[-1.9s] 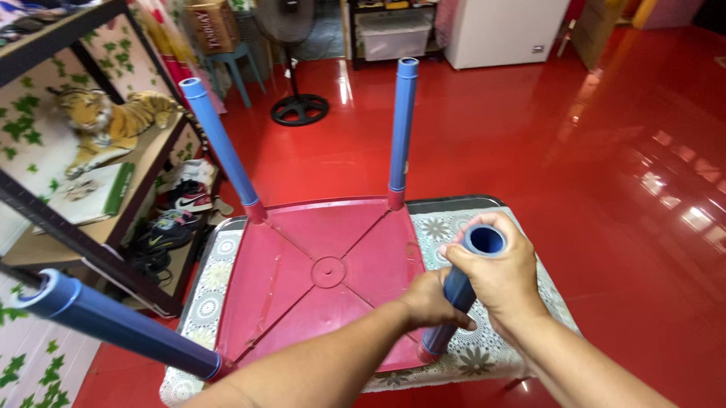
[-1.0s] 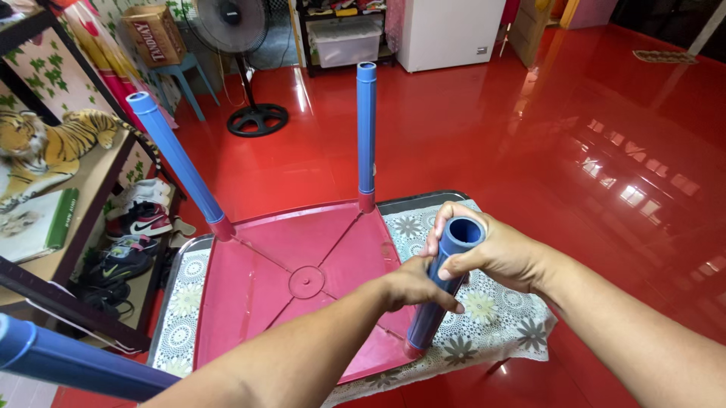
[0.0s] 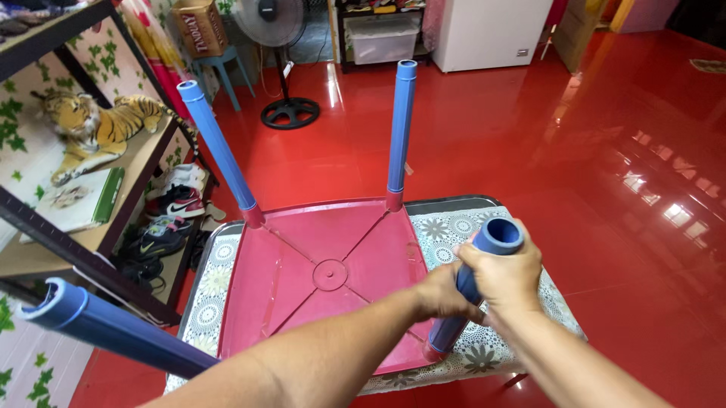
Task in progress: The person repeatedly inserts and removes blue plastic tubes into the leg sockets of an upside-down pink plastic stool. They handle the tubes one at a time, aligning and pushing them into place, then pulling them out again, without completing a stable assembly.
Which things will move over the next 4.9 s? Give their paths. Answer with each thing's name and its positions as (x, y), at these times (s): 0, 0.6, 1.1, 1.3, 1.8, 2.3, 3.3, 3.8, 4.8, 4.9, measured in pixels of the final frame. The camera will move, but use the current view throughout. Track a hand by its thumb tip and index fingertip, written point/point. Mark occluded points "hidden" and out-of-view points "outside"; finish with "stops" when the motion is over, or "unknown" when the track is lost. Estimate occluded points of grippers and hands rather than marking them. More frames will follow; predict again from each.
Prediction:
blue plastic tube: (468, 289) (467, 286) (458, 286) (457, 285) (462, 291) (461, 277) (458, 282) (456, 273) (465, 213) (453, 210)
left hand: (489, 324)/(482, 281) (466, 323)/(454, 275) (474, 328)/(453, 290) (472, 329)/(449, 289) (469, 329)/(451, 282) (470, 316)/(455, 285) (466, 327)/(439, 279) (461, 320)/(430, 281) (406, 154)/(390, 153) (411, 147)/(386, 137)
right hand: (457, 251)/(479, 239) (458, 248)/(489, 233) (447, 260)/(463, 232) (450, 261)/(467, 237) (460, 266)/(496, 243) (436, 260)/(477, 240) (466, 274)/(479, 238) (466, 257)/(469, 217) (494, 296)/(539, 264) (479, 305)/(516, 283)

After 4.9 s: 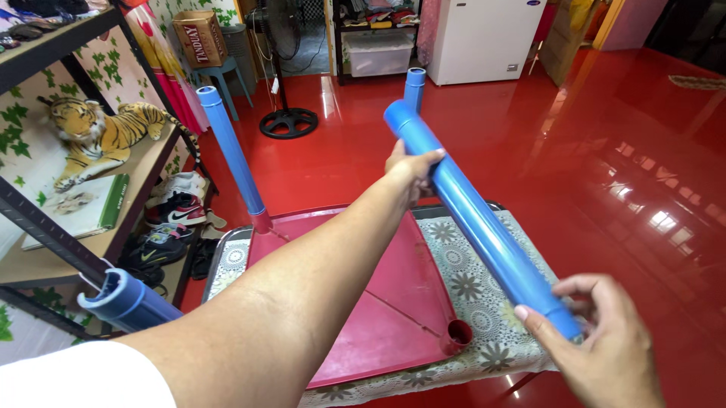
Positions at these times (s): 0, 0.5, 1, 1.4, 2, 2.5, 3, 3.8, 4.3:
blue plastic tube: (476, 218) (480, 247) (477, 265) (466, 294) (449, 300) (453, 294) stops
blue plastic tube: (414, 93) (414, 93) (414, 93) (414, 93) (414, 93) (414, 93) (414, 93) (410, 46) (402, 88)
left hand: (442, 154)/(414, 145) (479, 198)/(439, 156) (467, 231)/(432, 216) (447, 242)/(416, 239) (429, 254)/(401, 257) (427, 241)/(398, 246) (423, 238)/(395, 242) (413, 150)/(393, 147) (410, 161)/(396, 152)
right hand: (524, 309)/(560, 287) (495, 351)/(522, 325) (503, 337)/(518, 323) (493, 341)/(505, 331) (481, 350)/(480, 334) (482, 343)/(476, 331) (482, 334)/(482, 319) (399, 95)/(420, 86) (401, 124)/(414, 121)

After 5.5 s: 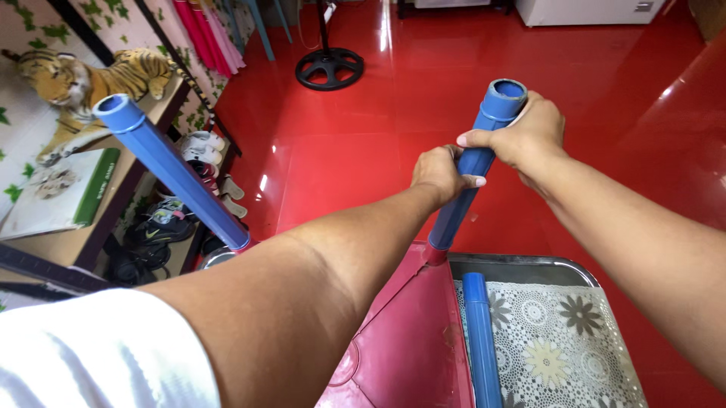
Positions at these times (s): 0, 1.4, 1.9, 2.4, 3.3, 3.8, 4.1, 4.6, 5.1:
blue plastic tube: (471, 168) (475, 168) (473, 171) (473, 168) (571, 101) (614, 238) (619, 364) outside outside
left hand: (482, 184)/(462, 162) (491, 182)/(466, 155) (486, 185)/(453, 156) (486, 186)/(457, 158) (511, 180)/(501, 134) (580, 204)/(624, 200) (549, 305)/(621, 276) outside/(525, 395) outside/(497, 406)
right hand: (467, 144)/(498, 115) (478, 142)/(490, 115) (482, 136)/(489, 104) (479, 136)/(492, 93) (584, 72)/(615, 48) (655, 350)/(696, 310) outside/(642, 400) outside outside

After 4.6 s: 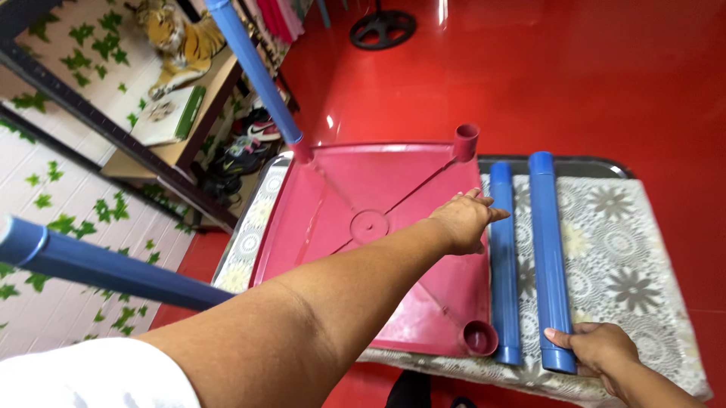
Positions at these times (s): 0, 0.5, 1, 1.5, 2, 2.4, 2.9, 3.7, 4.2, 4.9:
blue plastic tube: (549, 258) (528, 260) (449, 208) stops
blue plastic tube with chipped end: (113, 270) (113, 270) (113, 270) (113, 270) (113, 270) (119, 274) (109, 272) outside (36, 286) outside
left hand: (475, 251)/(508, 211) (461, 266)/(487, 229) (429, 272)/(441, 233) (350, 316)/(352, 275) (256, 365)/(256, 332) (210, 297)/(198, 265) (193, 294)/(195, 267) (238, 313)/(241, 293) (255, 312)/(251, 302) (261, 314)/(262, 308)
right hand: (548, 333)/(563, 339) (531, 342)/(550, 335) (540, 312)/(571, 294) (453, 235)/(470, 183) (224, 270)/(228, 211) (43, 282)/(79, 228) (68, 275)/(88, 223) (53, 298)/(52, 271) (74, 291)/(86, 255) (75, 307)/(49, 280)

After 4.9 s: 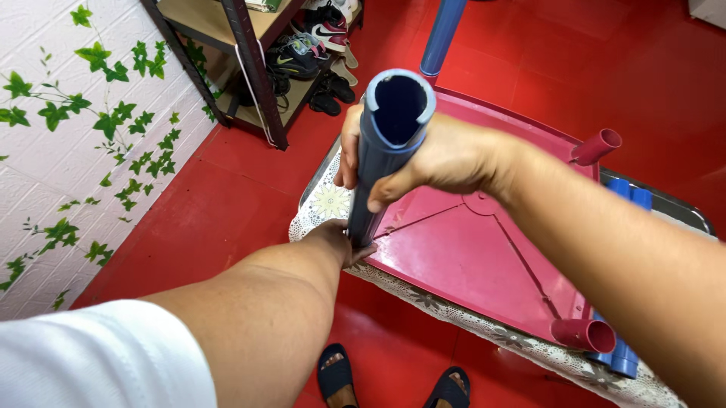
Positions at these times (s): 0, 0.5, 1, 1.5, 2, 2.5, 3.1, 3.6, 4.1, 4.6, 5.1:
blue plastic tube with chipped end: (380, 170) (374, 166) (382, 158) (390, 159) (404, 157) (431, 46) (571, 167) (572, 171) outside (695, 318) (662, 305)
left hand: (366, 253)/(354, 245) (364, 251)/(351, 244) (369, 250)/(356, 240) (371, 254)/(361, 246) (378, 251)/(366, 238) (381, 228)/(366, 220) (437, 49)/(466, 100) (607, 62)/(589, 80) outside/(660, 194) (646, 306)/(598, 282) (581, 352)/(586, 351)
right hand: (373, 207)/(353, 160) (346, 192)/(354, 147) (346, 194)/(353, 141) (367, 199)/(378, 154) (400, 209)/(377, 163) (427, 107)/(413, 27) (514, 189)/(497, 154) (655, 241)/(662, 206) (671, 345)/(682, 330) (664, 364)/(671, 367) (632, 352)/(639, 349)

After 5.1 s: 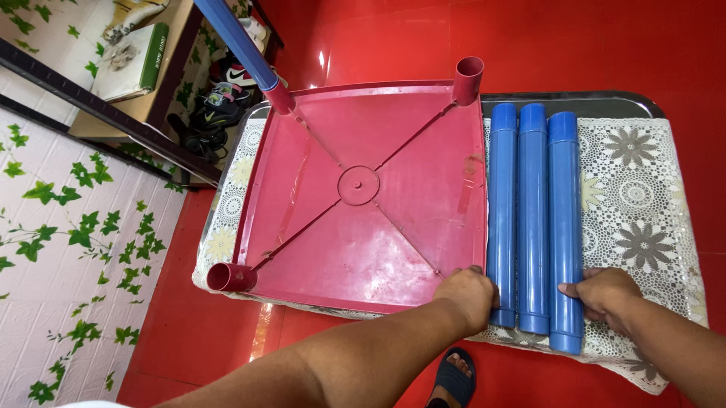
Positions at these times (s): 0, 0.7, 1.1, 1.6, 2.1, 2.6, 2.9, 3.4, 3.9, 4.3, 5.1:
blue plastic tube with chipped end: (565, 229) (576, 234) (580, 230) (563, 213) (558, 232) (558, 232) (558, 232) hidden hidden hidden hidden
blue plastic tube: (238, 41) (238, 41) (238, 41) (238, 41) (238, 41) (238, 41) (238, 41) (238, 41) (238, 41) outside hidden
left hand: (477, 315)/(489, 310) (441, 254)/(434, 201) (427, 233)/(411, 185) (432, 242)/(415, 197) (420, 237)/(403, 175) (341, 190)/(313, 121) (301, 160)/(272, 99) (261, 118)/(240, 71) (261, 108)/(241, 64) (279, 114)/(257, 81) (296, 88)/(282, 74)
right hand: (562, 289)/(583, 278) (560, 265)/(600, 233) (568, 288)/(583, 277) (559, 276)/(583, 250) (540, 253)/(571, 198) (447, 178)/(458, 100) (387, 148)/(385, 74) (296, 100)/(284, 37) (228, 46)/outside outside unknown

